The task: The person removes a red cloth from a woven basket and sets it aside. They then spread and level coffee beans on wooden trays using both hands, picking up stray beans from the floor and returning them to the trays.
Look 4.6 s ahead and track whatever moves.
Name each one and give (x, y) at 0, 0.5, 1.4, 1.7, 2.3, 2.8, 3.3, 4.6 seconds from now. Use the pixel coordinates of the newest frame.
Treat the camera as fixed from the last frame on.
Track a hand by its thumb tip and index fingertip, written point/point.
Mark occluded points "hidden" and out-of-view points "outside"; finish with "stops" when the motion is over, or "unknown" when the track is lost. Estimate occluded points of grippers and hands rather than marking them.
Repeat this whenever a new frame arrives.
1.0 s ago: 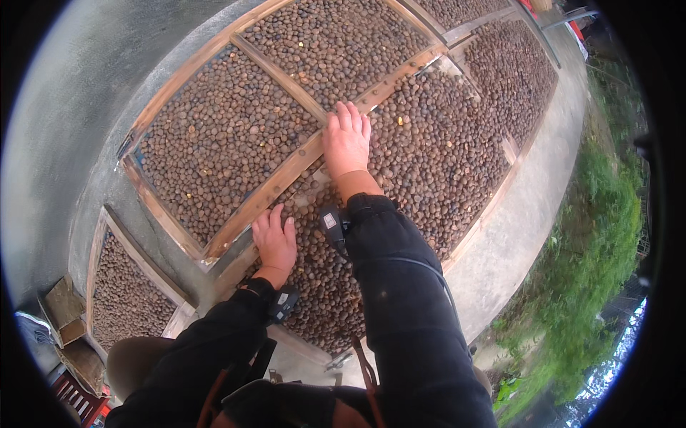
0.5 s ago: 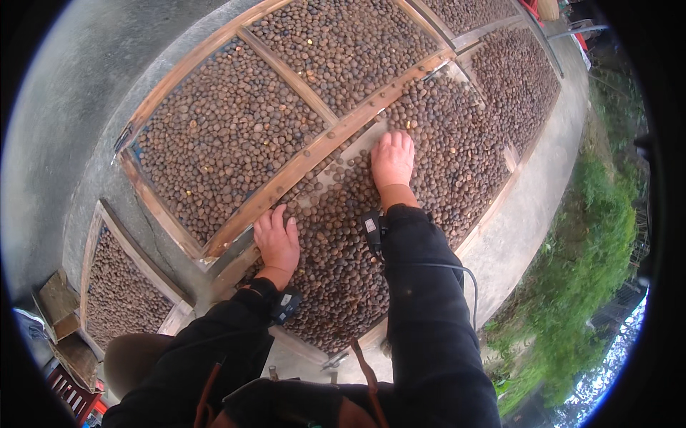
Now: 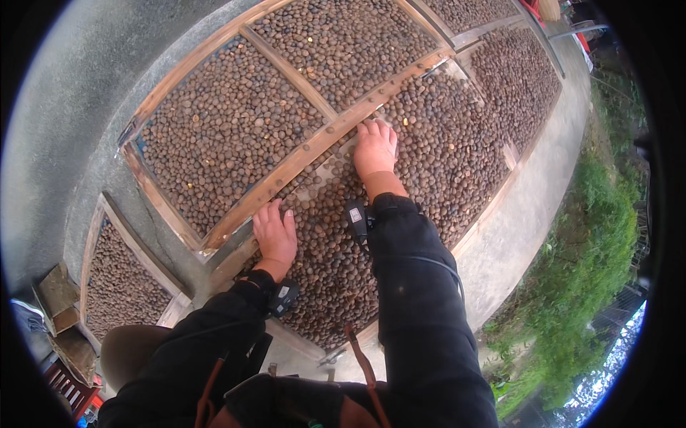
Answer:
pale wooden tray of coffee beans: (370, 212) (366, 212) (368, 215) (370, 216) (376, 211) (382, 210) (378, 211) (388, 217)
right hand: (361, 139)/(359, 126) (363, 140)/(358, 128) (363, 150)/(360, 137) (386, 127)/(391, 109) (404, 106)/(414, 90) (413, 102)/(419, 95) (403, 91)/(415, 84) (431, 91)/(439, 86)

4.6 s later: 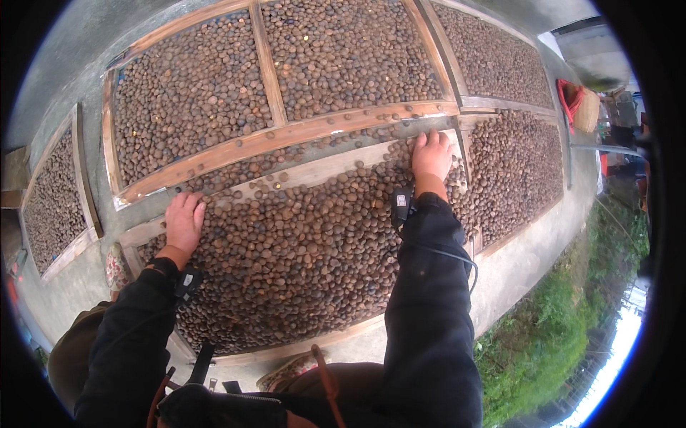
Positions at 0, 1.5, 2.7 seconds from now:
right hand: (412, 142)/(425, 140) (384, 127)/(402, 128) (333, 133)/(337, 133)

